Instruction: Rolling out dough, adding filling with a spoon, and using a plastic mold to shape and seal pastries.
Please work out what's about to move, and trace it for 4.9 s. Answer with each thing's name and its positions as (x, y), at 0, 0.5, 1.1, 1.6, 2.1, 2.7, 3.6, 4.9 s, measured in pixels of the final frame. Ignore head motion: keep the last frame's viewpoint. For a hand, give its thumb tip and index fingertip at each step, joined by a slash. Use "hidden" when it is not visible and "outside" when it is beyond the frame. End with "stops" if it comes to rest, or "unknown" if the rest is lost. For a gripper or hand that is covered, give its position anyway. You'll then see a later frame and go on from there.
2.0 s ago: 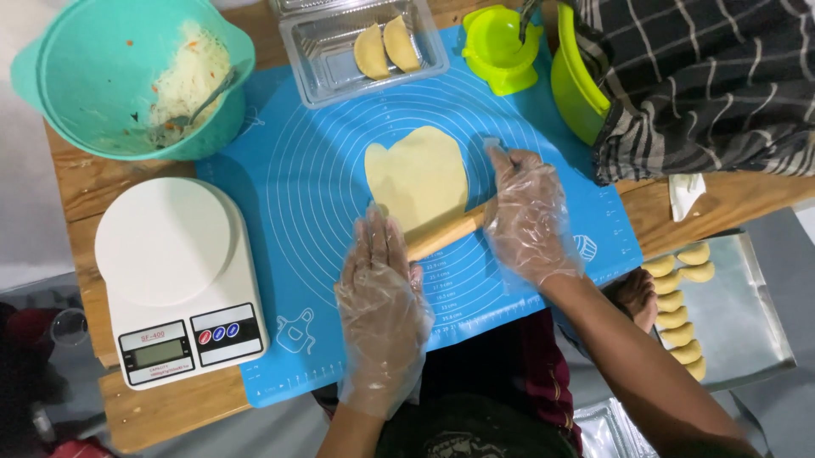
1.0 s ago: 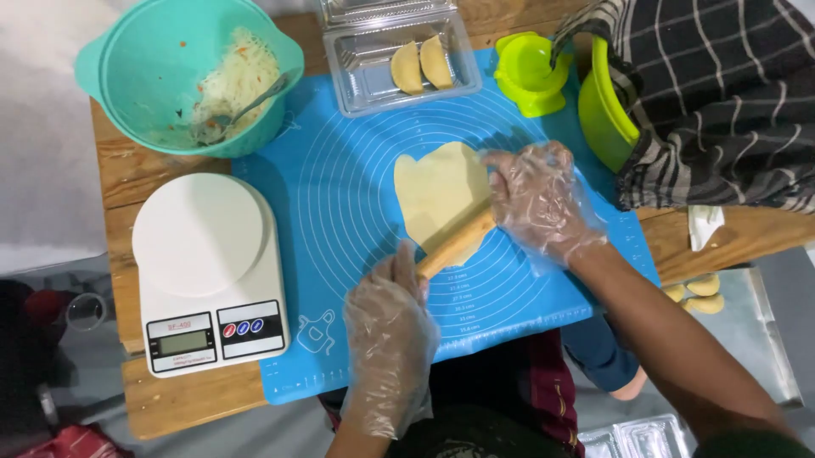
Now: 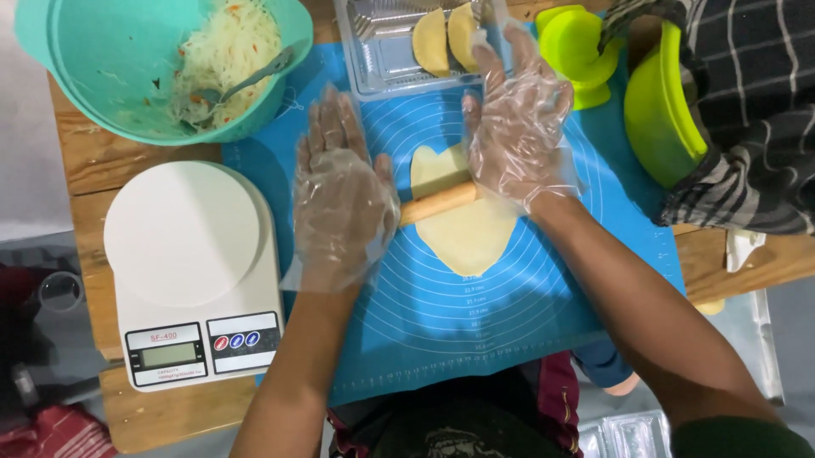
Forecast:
wooden rolling pin: (439, 202) (443, 208) (445, 208) (430, 178) (453, 183) (443, 141) (443, 136) (455, 205)
left hand: (383, 157)/(343, 98) (386, 167)/(340, 107) (395, 172)/(349, 109) (373, 114)/(329, 45) (416, 148)/(368, 83) (394, 66)/outside (373, 78)/(354, 67) (410, 138)/(365, 71)
right hand: (474, 100)/(498, 37) (476, 96)/(485, 56) (464, 112)/(488, 47) (461, 64)/outside (486, 104)/(502, 41) (484, 26)/outside (492, 28)/outside (476, 105)/(488, 48)

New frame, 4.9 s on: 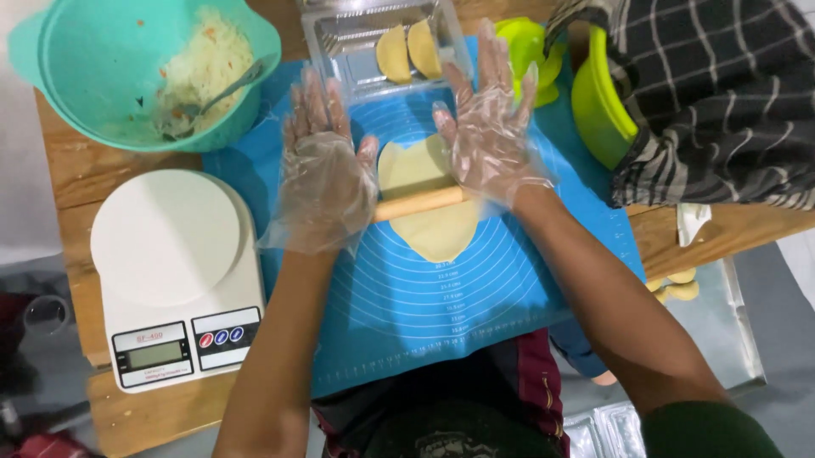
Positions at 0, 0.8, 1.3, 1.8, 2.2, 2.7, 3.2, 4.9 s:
wooden rolling pin: (420, 202) (428, 254) (443, 292) (476, 365) (588, 216) (574, 156) stops
flat sheet of dough: (430, 195) (430, 195) (430, 195) (430, 195) (438, 207) (445, 210) (453, 219) (444, 211)
left hand: (375, 144)/(328, 86) (368, 240)/(346, 187) (411, 325)/(371, 273) (393, 232)/(371, 194) (407, 178)/(395, 150) (416, 166)/(422, 163) (439, 177)/(449, 168) (440, 296)/(428, 255)
right hand: (430, 111)/(437, 61) (459, 217)/(459, 160) (489, 276)/(492, 223) (566, 351)/(553, 340) (642, 272)/(645, 244) (639, 196)/(633, 216) (502, 185)/(477, 146) (548, 216)/(540, 216)

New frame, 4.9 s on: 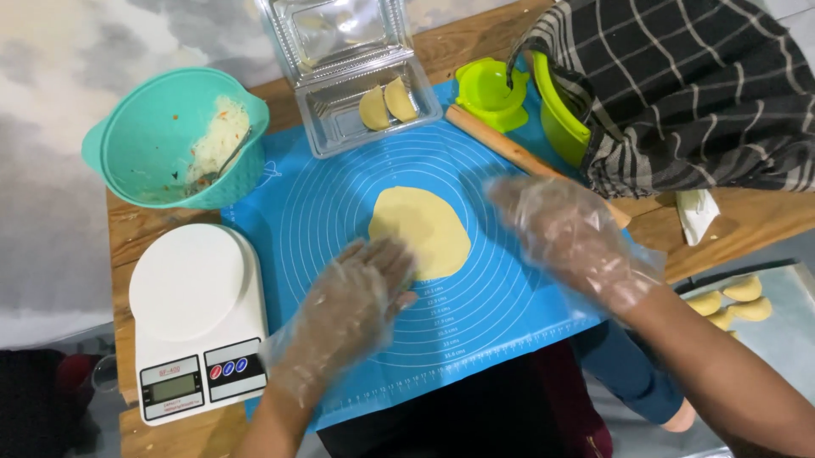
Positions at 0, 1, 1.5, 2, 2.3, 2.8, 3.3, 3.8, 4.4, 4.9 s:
wooden rolling pin: (535, 165) (418, 262) (420, 231) (420, 219) (421, 230) (418, 209) (419, 211) (417, 203) stops
left hand: (414, 310)/(406, 274) (394, 230)/(366, 183) (377, 167)/(341, 120) (370, 144)/(321, 100) (387, 189)/(341, 134) (378, 143)/(336, 90) (382, 148)/(340, 96) (374, 157)/(334, 105) (366, 151)/(325, 103) (352, 158)/(328, 105)
right hand: (499, 218)/(496, 221) (430, 252)/(425, 230) (421, 171)/(425, 115) (414, 141)/(423, 103) (410, 173)/(414, 119) (407, 146)/(409, 82) (418, 145)/(420, 87) (409, 139)/(419, 74) (405, 127)/(429, 73) (413, 134)/(433, 74)

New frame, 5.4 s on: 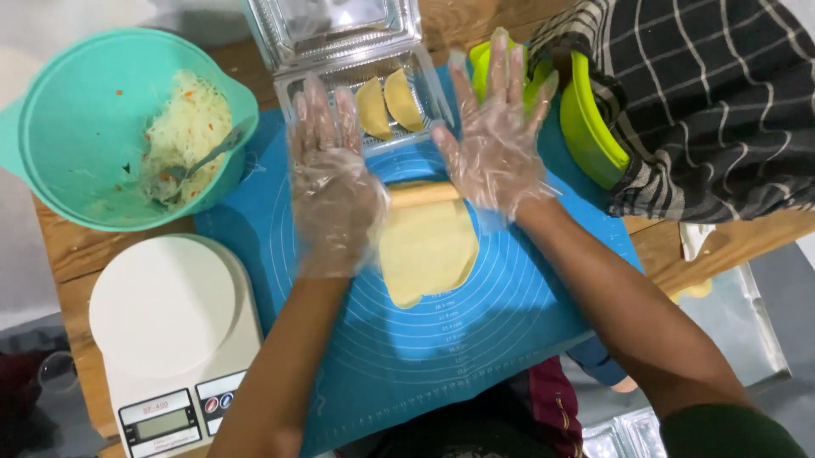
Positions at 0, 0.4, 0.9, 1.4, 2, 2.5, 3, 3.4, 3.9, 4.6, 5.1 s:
wooden rolling pin: (422, 195) (418, 186) (413, 184) (422, 192) (423, 201) (424, 195) (418, 198) (420, 174) (430, 248) (426, 231) (427, 218)
left hand: (348, 174)/(335, 96) (355, 162)/(382, 97) (356, 159)/(389, 106) (365, 195)/(397, 161) (371, 157)/(382, 100) (372, 147)/(379, 87) (378, 197)/(370, 196) (365, 189)/(350, 198) (407, 250)/(386, 199) (388, 193)/(349, 139) (384, 175)/(345, 119)
right hand: (430, 136)/(459, 56) (428, 125)/(458, 49) (420, 126)/(444, 47) (436, 129)/(455, 60) (442, 131)/(463, 60) (438, 114)/(454, 40) (441, 158)/(441, 90) (462, 145)/(460, 83) (448, 214)/(455, 151) (430, 180)/(443, 111) (427, 161)/(443, 93)

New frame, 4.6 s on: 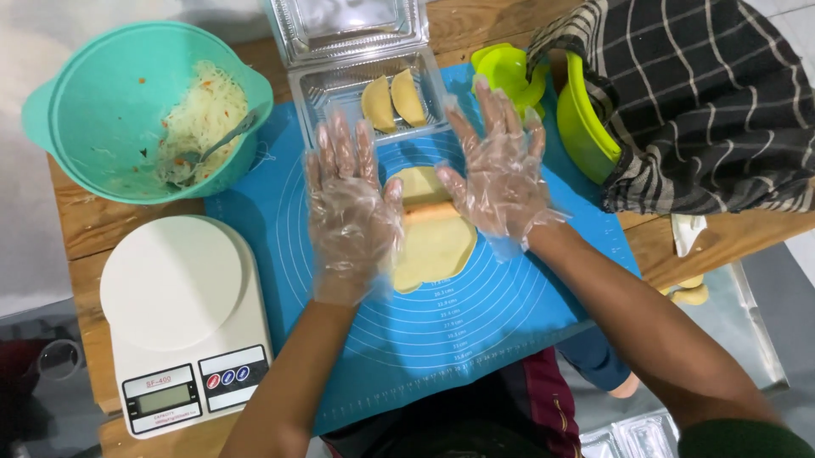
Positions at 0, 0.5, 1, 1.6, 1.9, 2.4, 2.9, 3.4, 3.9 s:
wooden rolling pin: (430, 211) (432, 200) (427, 205) (427, 190) (426, 196) (426, 191) (427, 166) stops
left hand: (396, 173)/(361, 119) (393, 155)/(358, 100) (395, 164)/(357, 108) (383, 139)/(349, 83) (392, 153)/(352, 96) (390, 148)/(349, 88) (367, 93)/(307, 40) (371, 148)/(356, 95) (383, 173)/(368, 175)
right hand: (437, 161)/(450, 99) (434, 144)/(450, 83) (431, 159)/(444, 91) (426, 133)/(441, 74) (431, 146)/(438, 79) (430, 137)/(434, 73) (430, 80)/(439, 17) (439, 83)/(447, 13) (461, 174)/(453, 156)

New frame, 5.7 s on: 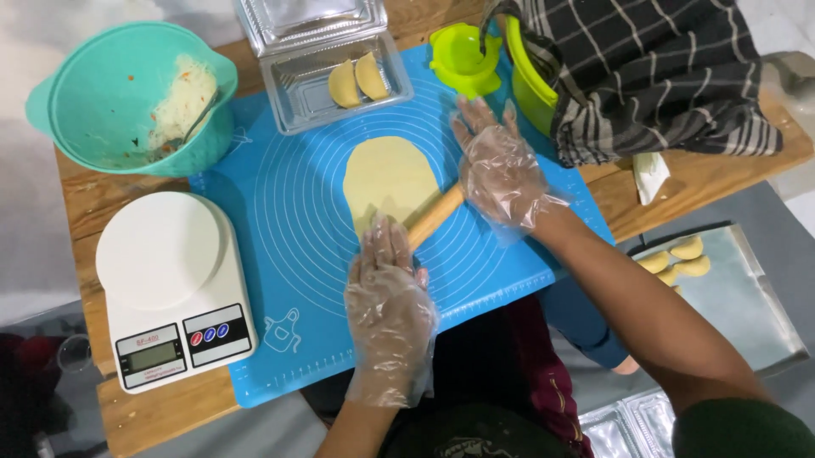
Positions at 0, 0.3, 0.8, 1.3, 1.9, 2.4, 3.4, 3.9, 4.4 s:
wooden rolling pin: (433, 218) (453, 225) (495, 288) (602, 215) (573, 180) (531, 148) (601, 173) stops
left hand: (425, 271)/(395, 226) (409, 293)/(411, 242) (427, 297)/(426, 268) (395, 230)/(385, 183) (383, 230)/(368, 194) (381, 303)/(367, 264) (384, 274)/(369, 237) unknown
right hand: (464, 159)/(452, 121) (481, 175)/(469, 129) (545, 266)/(533, 260) (647, 262)/(635, 227) (621, 226)/(612, 198) (579, 194)/(571, 174) (588, 196)/(601, 205) (658, 313)/(654, 294) (713, 302)/(727, 294)

